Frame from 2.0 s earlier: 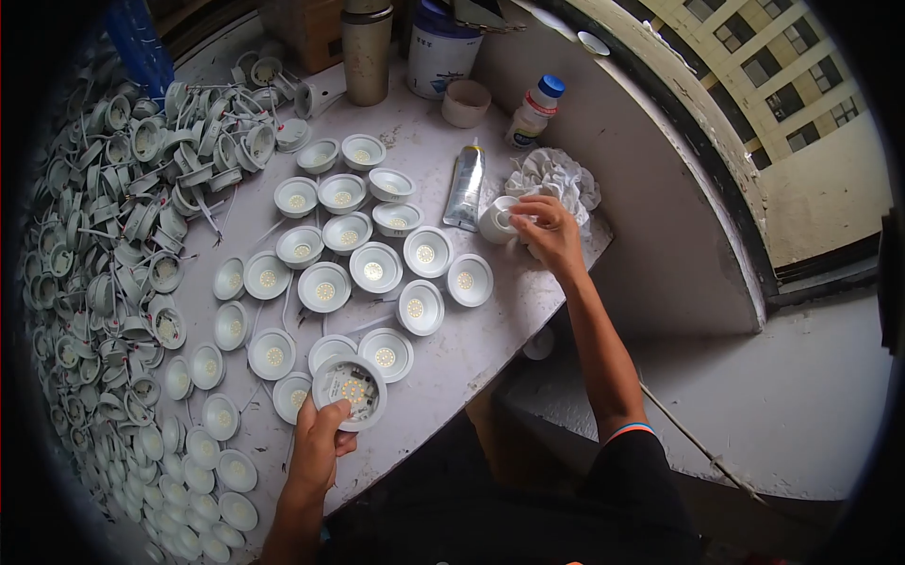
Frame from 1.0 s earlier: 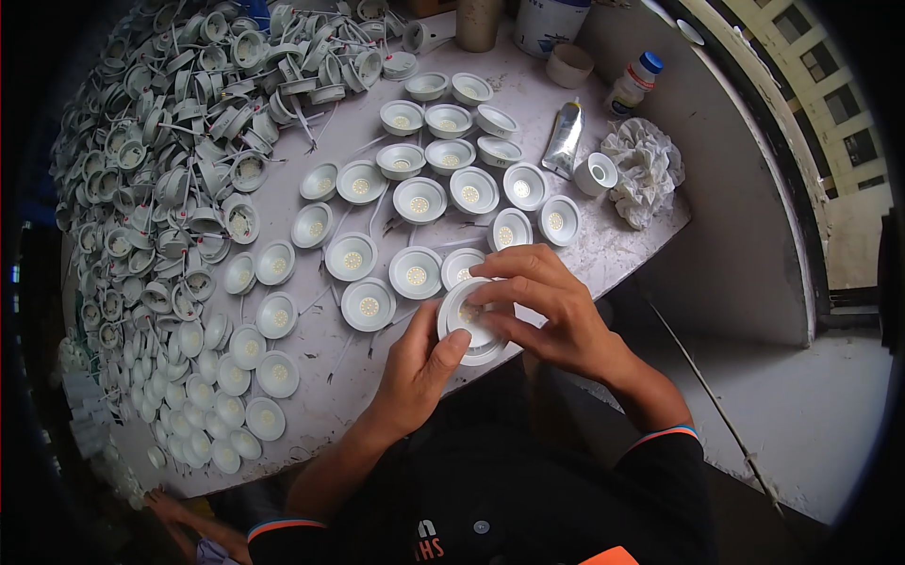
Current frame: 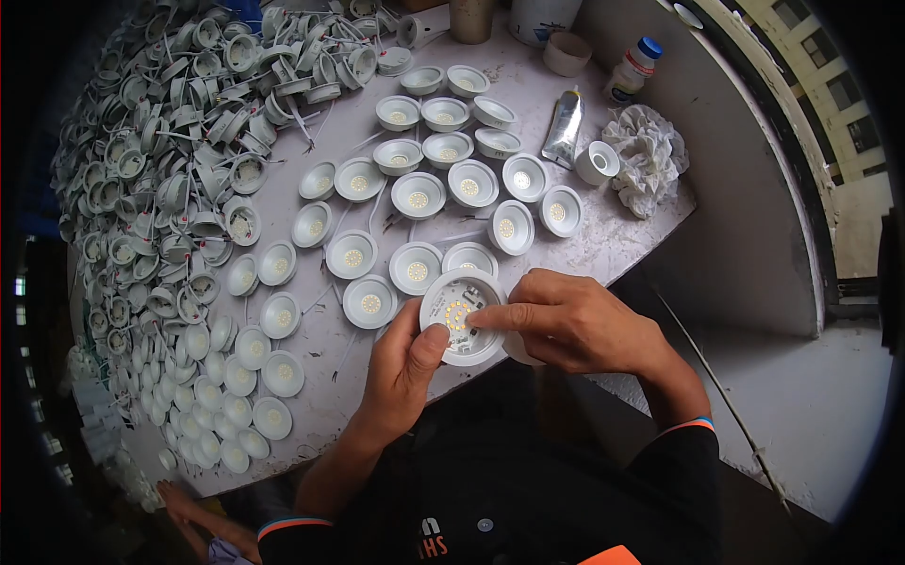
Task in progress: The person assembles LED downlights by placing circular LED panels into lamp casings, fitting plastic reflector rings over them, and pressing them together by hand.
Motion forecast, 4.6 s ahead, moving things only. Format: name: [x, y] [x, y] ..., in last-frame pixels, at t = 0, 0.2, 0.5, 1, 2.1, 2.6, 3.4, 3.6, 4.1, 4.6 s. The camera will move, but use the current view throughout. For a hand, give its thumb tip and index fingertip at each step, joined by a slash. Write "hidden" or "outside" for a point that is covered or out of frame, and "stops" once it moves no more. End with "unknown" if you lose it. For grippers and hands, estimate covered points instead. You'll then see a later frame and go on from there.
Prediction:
white LED downlight casing: [464, 316] [464, 315] [462, 308] [465, 320] [478, 317] [472, 322] [437, 342] [433, 343] [420, 352] [315, 320]
white plastic reflector ring: [523, 346] [525, 348] [526, 340] [470, 313] [477, 314] [472, 321] [435, 341] [431, 342] [418, 351] [315, 320]
left hand: [436, 326]/[451, 307] [434, 319]/[454, 305] [430, 309]/[448, 294] [439, 327]/[453, 292] [469, 333]/[461, 301] [457, 336]/[456, 305] [418, 358]/[425, 337] [415, 364]/[418, 341] [402, 376]/[404, 347] [309, 333]/[300, 320]
right hand: [530, 340]/[478, 317] [529, 339]/[485, 318] [536, 324]/[492, 301] [469, 297]/[455, 277] [486, 298]/[477, 260] [485, 310]/[470, 265] [442, 332]/[429, 300] [437, 331]/[422, 299] [419, 342]/[402, 308] [400, 349]/[384, 323]

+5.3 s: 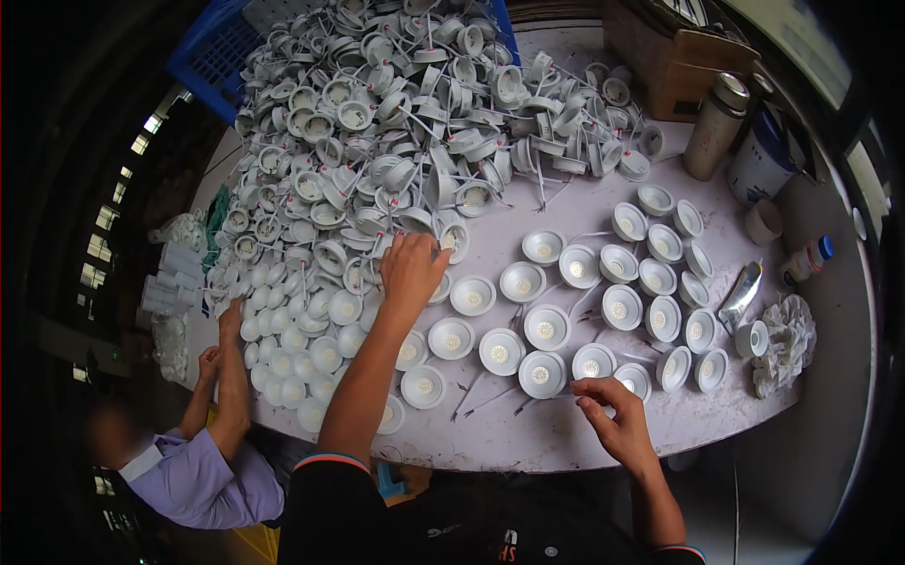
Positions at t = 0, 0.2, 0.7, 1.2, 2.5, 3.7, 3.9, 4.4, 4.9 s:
white LED downlight casing: [452, 240] [452, 240] [457, 254] [498, 313] [622, 408] [606, 412] [606, 412] [628, 405] [635, 430]
white plastic reflector ring: hidden hidden hidden [760, 341] [760, 341] [761, 338] [762, 338] [711, 395] [646, 435]
left hand: [442, 253]/[430, 246] [449, 250]/[434, 247] [443, 249]/[431, 248] [478, 312]/[471, 308] [622, 415]/[625, 411] [603, 418]/[606, 413] [603, 417]/[606, 413] [611, 398]/[618, 413] [625, 429]/[631, 422]
right hand: [583, 401]/[578, 385] [583, 402]/[578, 386] [590, 420]/[585, 402] [606, 417]/[609, 386] [701, 383]/[697, 367] [761, 349]/[763, 341] [765, 346]/[766, 346] [723, 408]/[730, 403] [653, 449]/[666, 427]

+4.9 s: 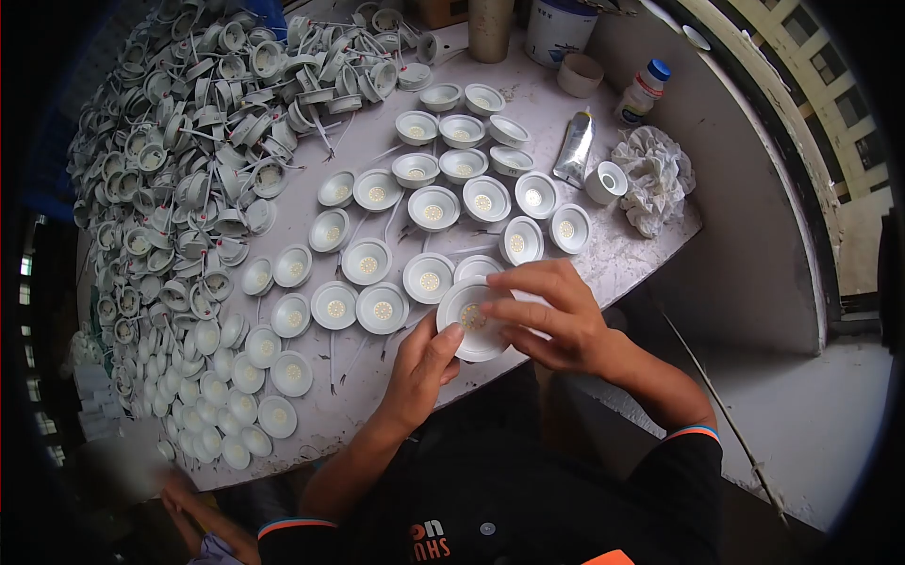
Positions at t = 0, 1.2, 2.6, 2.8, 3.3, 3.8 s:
white LED downlight casing: [475, 319] [345, 366] [339, 341] stops
white LED downlight casing: hidden hidden [133, 234] [312, 373] [417, 316] [400, 316]
white plastic reflector ring: [475, 318] [345, 366] [339, 341] stops
left hand: [451, 322]/[470, 314] [339, 375]/[339, 371] [142, 259]/[132, 241] [266, 399]/[257, 369] [403, 362]/[385, 326] [396, 341]/[405, 319]
right hand: [504, 332]/[493, 299] [470, 523]/[416, 502] [324, 354]/[310, 354] [324, 323]/[316, 341] [424, 279]/[410, 288] [416, 290]/[402, 274]

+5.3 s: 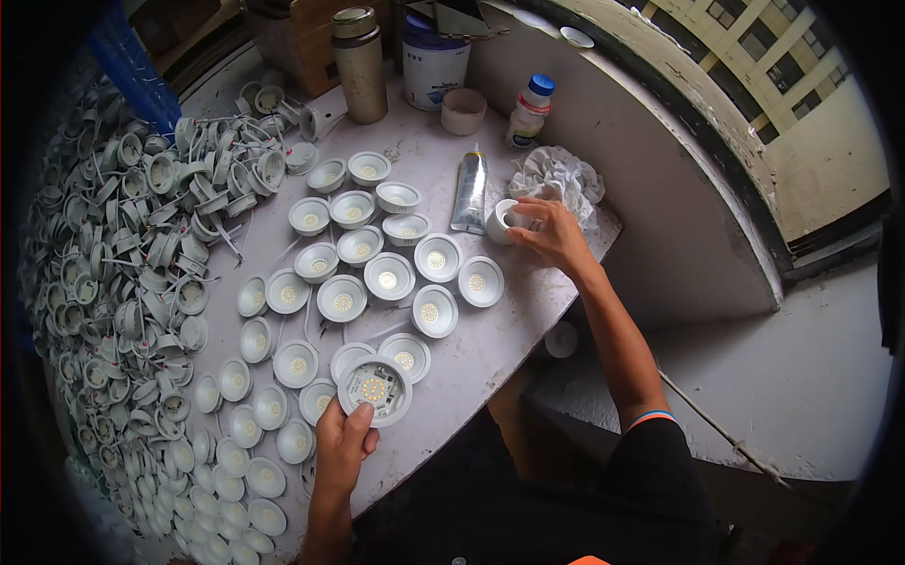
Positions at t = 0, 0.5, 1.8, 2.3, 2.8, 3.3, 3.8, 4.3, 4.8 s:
white LED downlight casing: [375, 391] [378, 392] [398, 425] [399, 419] [387, 421] [371, 433] [361, 414] stops
white LED downlight casing: hidden hidden hidden hidden hidden hidden hidden [161, 351] [332, 464]
white plastic reflector ring: [511, 218] [409, 369] [391, 430] [394, 423] [385, 423] [371, 434] [361, 414] stops
left hand: [364, 404]/[372, 400] [348, 402]/[379, 399] [388, 429]/[385, 414] [391, 420]/[382, 416] [359, 424]/[383, 415] [348, 471]/[327, 453] [173, 389]/[174, 387] [153, 359]/[150, 339] [314, 459]/[305, 442]
right hand: [511, 235]/[515, 210] [444, 381]/[425, 344] [407, 413]/[388, 382] [402, 407]/[389, 376] [410, 414]/[400, 388] [392, 429]/[389, 414] [420, 429]/[411, 415] [403, 421]/[398, 412] [331, 459]/[304, 421]

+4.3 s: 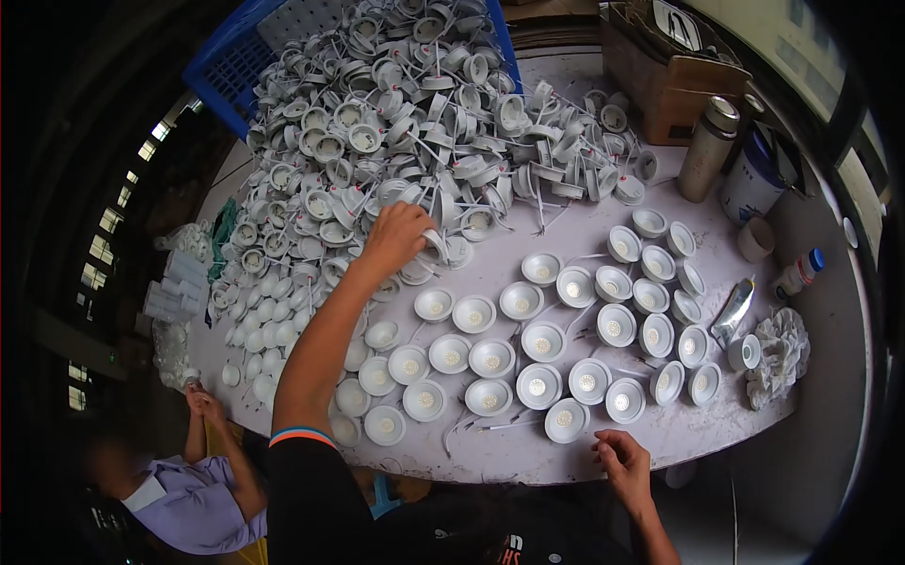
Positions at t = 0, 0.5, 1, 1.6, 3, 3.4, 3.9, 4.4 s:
white LED downlight casing: [431, 244] [580, 449] [615, 453] [634, 429] [642, 444] [642, 449] [650, 459] [644, 460]
white plastic reflector ring: hidden hidden [759, 384] [759, 355] [654, 444] [646, 452] [654, 459] [647, 460]
left hand: [417, 243]/[429, 228] [573, 431]/[572, 414] [592, 445]/[596, 446] [605, 433]/[605, 436] [619, 434]/[622, 440] [620, 451]/[621, 442] [628, 464]/[618, 455] [623, 456]/[614, 452]
right hand: [602, 445]/[599, 436] [595, 440]/[594, 401] [625, 436]/[620, 413] [751, 363]/[764, 346] [629, 468]/[641, 454] [651, 455]/[666, 421] [648, 456]/[658, 425] [642, 458]/[647, 429]

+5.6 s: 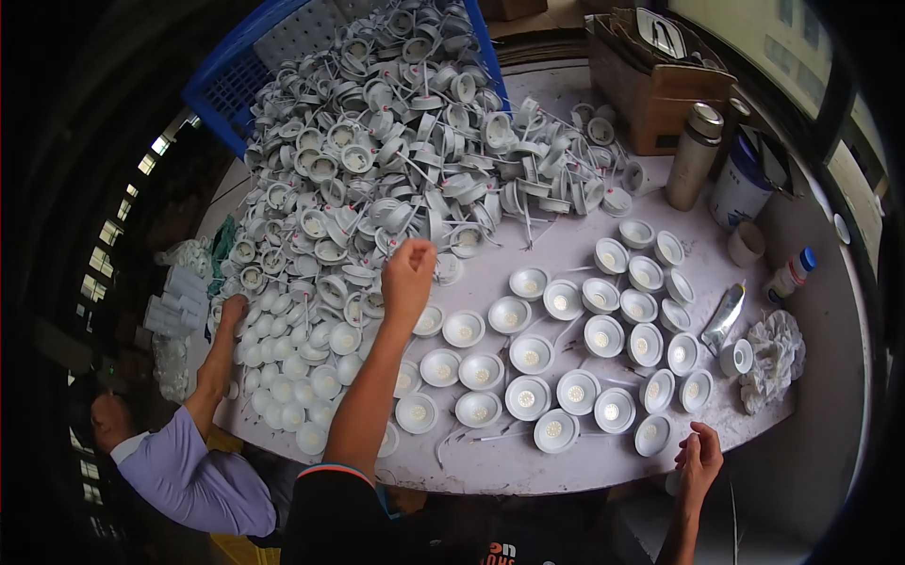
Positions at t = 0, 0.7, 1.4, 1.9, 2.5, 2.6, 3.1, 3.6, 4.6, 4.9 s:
white LED downlight casing: hidden [563, 438] [604, 441] [586, 440] [591, 453] [592, 451] [597, 437] [597, 431] [620, 420] [618, 439]
white plastic reflector ring: hidden hidden hidden [741, 359] [741, 359] [741, 359] [741, 359] [746, 357] [671, 408] [617, 436]
left hand: [436, 254]/[433, 254] [501, 454]/[513, 450] [530, 471]/[540, 453] [563, 472]/[558, 458] [570, 467]/[577, 448] [575, 463]/[578, 447] [591, 441]/[586, 442] [591, 437]/[593, 441] [599, 411]/[603, 433] [606, 435]/[610, 441]
right hand: [693, 433]/[692, 426] [619, 414]/[596, 403] [604, 439]/[612, 405] [600, 434]/[595, 424] [608, 437]/[602, 425] [608, 436]/[603, 422] [614, 428]/[617, 412] [741, 364]/[750, 350] [680, 432]/[690, 422] [619, 468]/[634, 454]

